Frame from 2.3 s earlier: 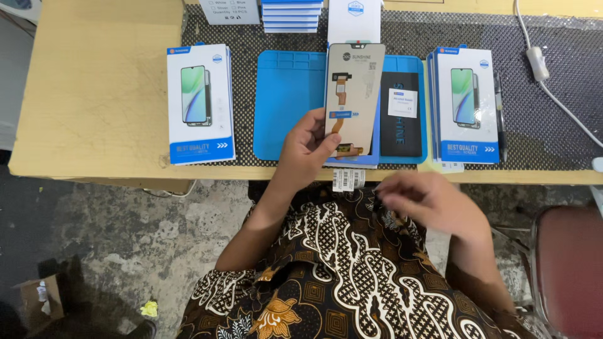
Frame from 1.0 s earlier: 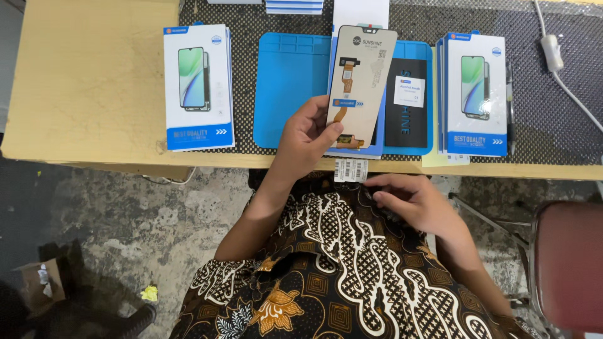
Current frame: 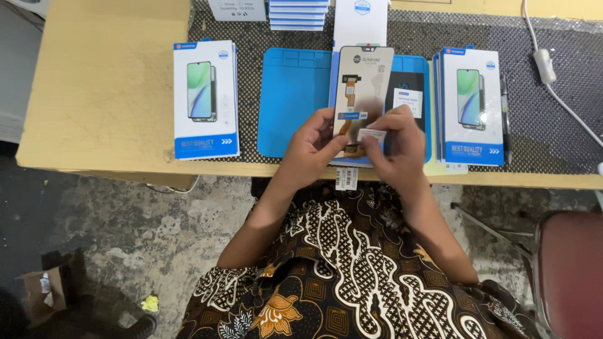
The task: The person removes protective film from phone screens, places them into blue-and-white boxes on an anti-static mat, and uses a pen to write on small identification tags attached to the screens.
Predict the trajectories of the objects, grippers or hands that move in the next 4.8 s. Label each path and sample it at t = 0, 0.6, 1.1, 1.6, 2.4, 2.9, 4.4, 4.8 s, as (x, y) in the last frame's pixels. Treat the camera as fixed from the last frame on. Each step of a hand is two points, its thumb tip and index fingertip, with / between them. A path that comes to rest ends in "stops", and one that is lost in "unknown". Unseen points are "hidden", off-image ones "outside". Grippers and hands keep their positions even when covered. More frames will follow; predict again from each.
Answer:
phone screen assembly: (362, 101) (365, 100) (366, 100) (359, 96) (345, 106) (343, 113) (347, 107) (348, 107)
white barcode sticker: (371, 136) (364, 138) (365, 137) (358, 134) (351, 141) (354, 146) (344, 141) (344, 142)
ballpoint pen: (506, 122) (506, 122) (506, 122) (506, 122) (506, 122) (506, 122) (421, 172) (420, 169)
left hand: (347, 136)/(353, 113) (351, 141)/(354, 112) (353, 145)/(354, 113) (346, 137)/(347, 107) (352, 142)/(346, 110) (348, 146)/(338, 113) (349, 143)/(337, 101) (355, 144)/(339, 102)
right hand: (362, 136)/(374, 126) (356, 138)/(365, 133) (355, 133)/(362, 132) (366, 124)/(395, 104) (378, 130)/(384, 104) (532, 131)/(537, 122) (356, 153)/(364, 152) (355, 152)/(364, 150)

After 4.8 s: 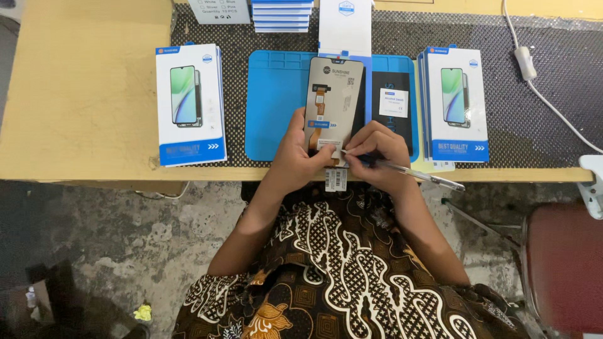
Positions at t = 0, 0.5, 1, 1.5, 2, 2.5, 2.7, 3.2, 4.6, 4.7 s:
left hand: (342, 147)/(325, 105) (339, 148)/(325, 106) (337, 149)/(324, 107) (337, 149)/(326, 107) (339, 148)/(322, 103) (337, 150)/(324, 108) (337, 147)/(325, 107) (337, 150)/(324, 109) (328, 151)/(322, 111) (329, 153)/(320, 111)
right hand: (341, 155)/(350, 153) (340, 154)/(349, 153) (340, 153)/(349, 153) (341, 155)/(351, 152) (342, 155)/(351, 153) (343, 154)/(354, 152) (344, 155)/(355, 154) (344, 154)/(355, 154) (491, 132)/(501, 128) (485, 128)/(492, 123)

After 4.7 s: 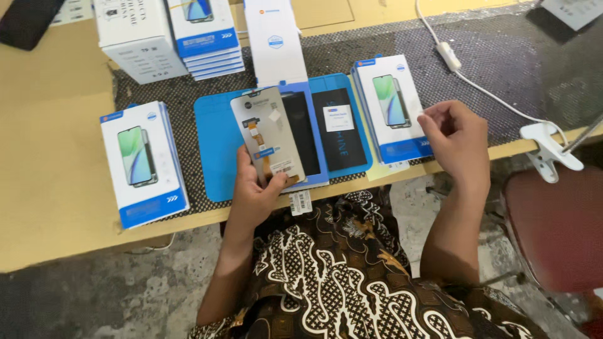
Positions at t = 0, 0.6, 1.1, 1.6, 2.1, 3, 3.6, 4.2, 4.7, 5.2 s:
phone screen assembly: (268, 137) (207, 155) (202, 163) (241, 150) (252, 146) (254, 150) (247, 147) stops
white alcohol swab packet: (338, 118) (338, 118) (338, 118) (338, 118) (338, 118) (338, 118) (338, 118) (331, 138) (331, 144) (330, 132)
black Sunshine card: (340, 134) (340, 134) (340, 134) (340, 134) (340, 134) (340, 134) (340, 134) (340, 134) (327, 124) (329, 126)
left hand: (284, 176)/(267, 138) (291, 179)/(262, 135) (296, 188)/(268, 133) (279, 162)/(276, 133) (275, 161)/(276, 134) (277, 162)/(281, 145) (316, 182)/(304, 153) (313, 183)/(302, 153) stops
right hand: (422, 120)/(427, 114) (287, 193)/(284, 152) (292, 169)/(293, 140) (310, 150)/(311, 137) (314, 151)/(317, 123) (307, 158)/(309, 136) (333, 150)/(319, 123) (330, 147)/(325, 131) (333, 154)/(333, 121) (332, 144)/(341, 84)

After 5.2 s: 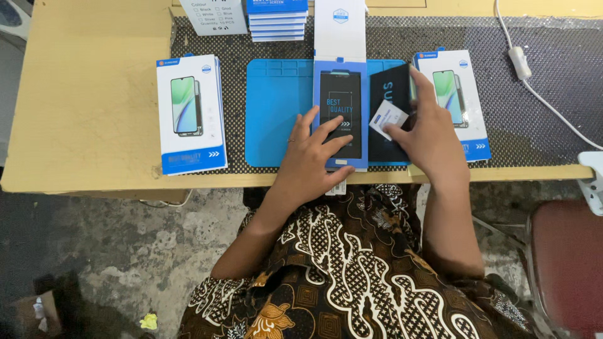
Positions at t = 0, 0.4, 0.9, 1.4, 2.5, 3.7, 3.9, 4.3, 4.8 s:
white alcohol swab packet: (388, 120) (375, 129) (343, 121) (336, 121) hidden hidden hidden hidden hidden
black Sunshine card: (389, 113) (384, 144) (390, 139) (367, 115) (341, 115) stops
left hand: (354, 167)/(349, 138) (345, 147)/(343, 145) (334, 142)/(338, 130) (341, 147)/(339, 113) (326, 145)/(332, 114) (332, 150)/(342, 130) stops
right hand: (387, 133)/(413, 72) (374, 141)/(384, 113) (391, 123)/(412, 92) (367, 121)/(373, 97) (351, 130)/(354, 107) (358, 153)/(352, 128) (358, 146)/(352, 124) (353, 103)/(360, 73) (345, 83)/(373, 32)

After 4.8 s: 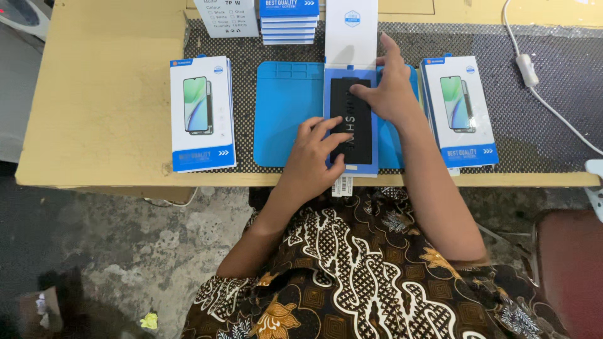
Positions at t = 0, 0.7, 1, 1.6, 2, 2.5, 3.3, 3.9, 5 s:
blue-and-white screen box: (351, 121) (354, 126) (349, 124) (367, 122) (469, 95) (532, 106) (478, 121) stops
blue-and-white screen box: (202, 113) (202, 113) (202, 113) (202, 113) (202, 113) (202, 113) (202, 113) (206, 115) (360, 109)
left hand: (341, 153)/(350, 135) (325, 157)/(325, 111) (324, 178)/(334, 139) (330, 178)/(337, 147) (387, 174)/(396, 141) (435, 194)/(448, 150) (353, 182)/(354, 142) (251, 161)/(209, 132) (369, 172)/(345, 123)
right hand: (354, 88)/(383, 38) (368, 153)/(377, 107) (367, 185)/(371, 138) (371, 181)/(369, 146) (431, 179)/(436, 143) (472, 188)/(485, 142) (434, 198)/(438, 159) (378, 177)/(369, 166) (361, 175)/(378, 123)

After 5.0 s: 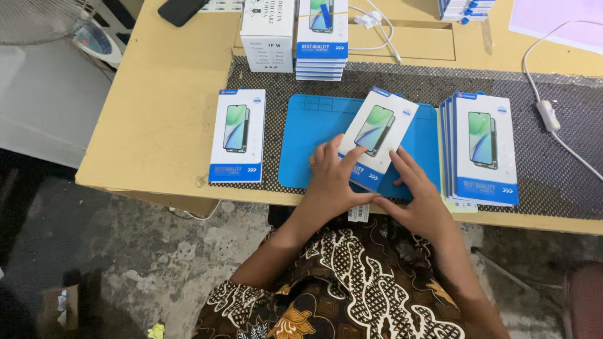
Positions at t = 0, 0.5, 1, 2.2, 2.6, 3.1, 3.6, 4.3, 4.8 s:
blue-and-white screen box: (377, 137) (373, 145) (374, 145) (373, 144) (367, 145) stops
black Sunshine card: hidden hidden hidden (373, 143) (367, 142) (367, 141) (431, 133) (414, 128) (414, 128)
left hand: (383, 196)/(362, 150) (359, 192)/(355, 172) (360, 192)/(351, 161) (366, 188)/(350, 182) (359, 189)/(351, 166) (358, 188)/(353, 159) (359, 188)/(352, 157) (358, 188)/(353, 155) (364, 185)/(352, 155)
right hand: (375, 199)/(393, 151) (374, 197)/(378, 161) (375, 195)/(379, 163) (369, 122)/(388, 87) (376, 112)/(375, 101) (368, 111)/(375, 104) (463, 96)/(446, 86) (392, 160)/(389, 136) (368, 143)/(383, 122)

